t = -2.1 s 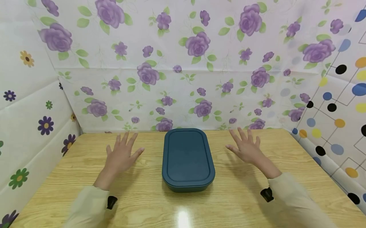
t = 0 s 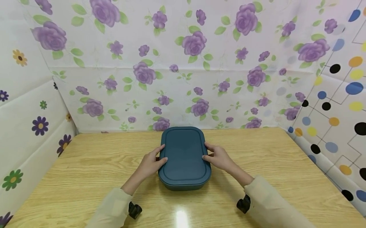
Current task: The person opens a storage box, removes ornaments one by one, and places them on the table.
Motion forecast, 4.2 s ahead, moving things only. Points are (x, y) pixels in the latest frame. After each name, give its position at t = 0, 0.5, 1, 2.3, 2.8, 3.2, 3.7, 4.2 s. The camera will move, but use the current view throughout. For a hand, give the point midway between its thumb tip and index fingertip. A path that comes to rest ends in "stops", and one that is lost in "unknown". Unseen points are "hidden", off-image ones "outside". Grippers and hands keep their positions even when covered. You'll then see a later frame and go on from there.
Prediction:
dark teal box lid: (184, 155) (184, 154) (183, 153) (120, 168) (112, 174) (115, 175) (120, 171) (120, 171)
left hand: (165, 150) (165, 148) (164, 149) (101, 160) (95, 168) (97, 167) (103, 165) (110, 163)
right hand: (201, 148) (200, 147) (198, 146) (145, 159) (133, 165) (136, 168) (140, 170) (137, 171)

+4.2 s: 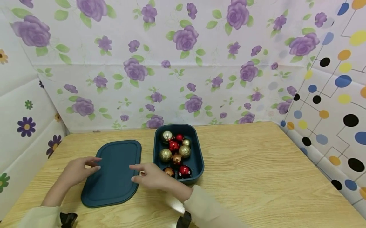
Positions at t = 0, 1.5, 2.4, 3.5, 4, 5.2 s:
red ornament with white dots: (185, 172) (183, 171) (193, 146) (217, 137) (215, 139) hidden
left hand: (102, 162) (156, 152) stops
right hand: (130, 170) (180, 169) (191, 145) (215, 133) (213, 135) (195, 138)

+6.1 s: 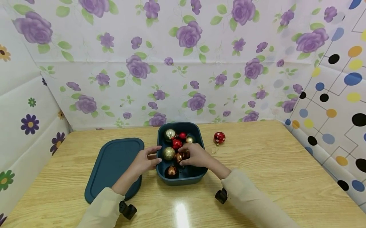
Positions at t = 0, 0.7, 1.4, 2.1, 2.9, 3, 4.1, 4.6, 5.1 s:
shiny copper ornament: (180, 158) (179, 159) (180, 153) (200, 141) (230, 137) (232, 138) (234, 141) stops
right hand: (177, 156) (176, 157) (179, 151) (198, 140) (228, 135) (230, 136) (231, 138) (231, 134) (214, 134)

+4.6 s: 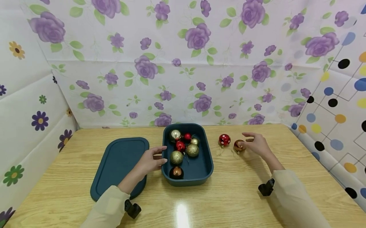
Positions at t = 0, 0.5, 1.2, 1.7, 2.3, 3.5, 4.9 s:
shiny copper ornament: (176, 173) (176, 173) (176, 173) (176, 173) (175, 173) (195, 151) (254, 143)
right hand: (237, 137) (220, 136) (187, 156) (176, 169) (173, 171) (194, 150) (252, 139)

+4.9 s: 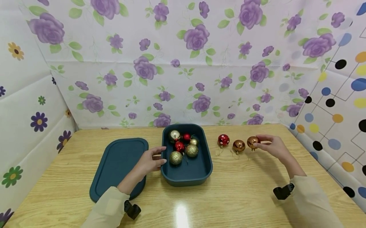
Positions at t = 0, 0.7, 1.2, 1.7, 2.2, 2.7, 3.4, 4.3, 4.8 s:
right hand: (251, 139) (252, 143) (252, 143) (248, 137) (223, 135) (193, 142) (173, 153) (172, 155) (175, 153)

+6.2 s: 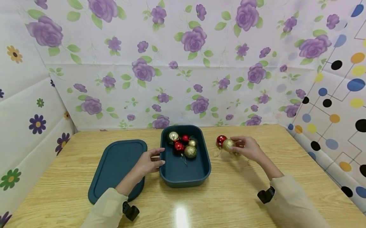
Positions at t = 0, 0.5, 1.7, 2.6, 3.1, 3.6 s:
gold glitter ornament: (229, 145) (231, 153) stops
right hand: (227, 142) (228, 148) (229, 149) (211, 140) (191, 142) (184, 147)

